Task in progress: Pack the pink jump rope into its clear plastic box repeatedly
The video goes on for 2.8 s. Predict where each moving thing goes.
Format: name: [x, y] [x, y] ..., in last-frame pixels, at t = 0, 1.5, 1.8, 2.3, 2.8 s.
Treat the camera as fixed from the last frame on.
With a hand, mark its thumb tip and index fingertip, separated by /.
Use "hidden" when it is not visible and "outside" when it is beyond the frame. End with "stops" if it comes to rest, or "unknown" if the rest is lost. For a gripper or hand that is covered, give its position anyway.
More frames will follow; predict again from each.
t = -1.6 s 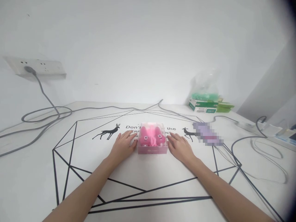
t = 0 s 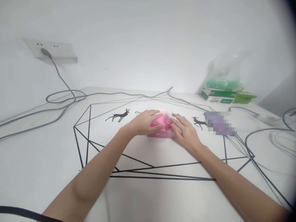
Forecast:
left hand: [164, 125]/[162, 117] [168, 136]/[162, 123] [156, 136]/[161, 128] [166, 132]/[165, 124] [164, 131]/[165, 124]
right hand: [173, 125]/[169, 119] [173, 130]/[166, 123] stops

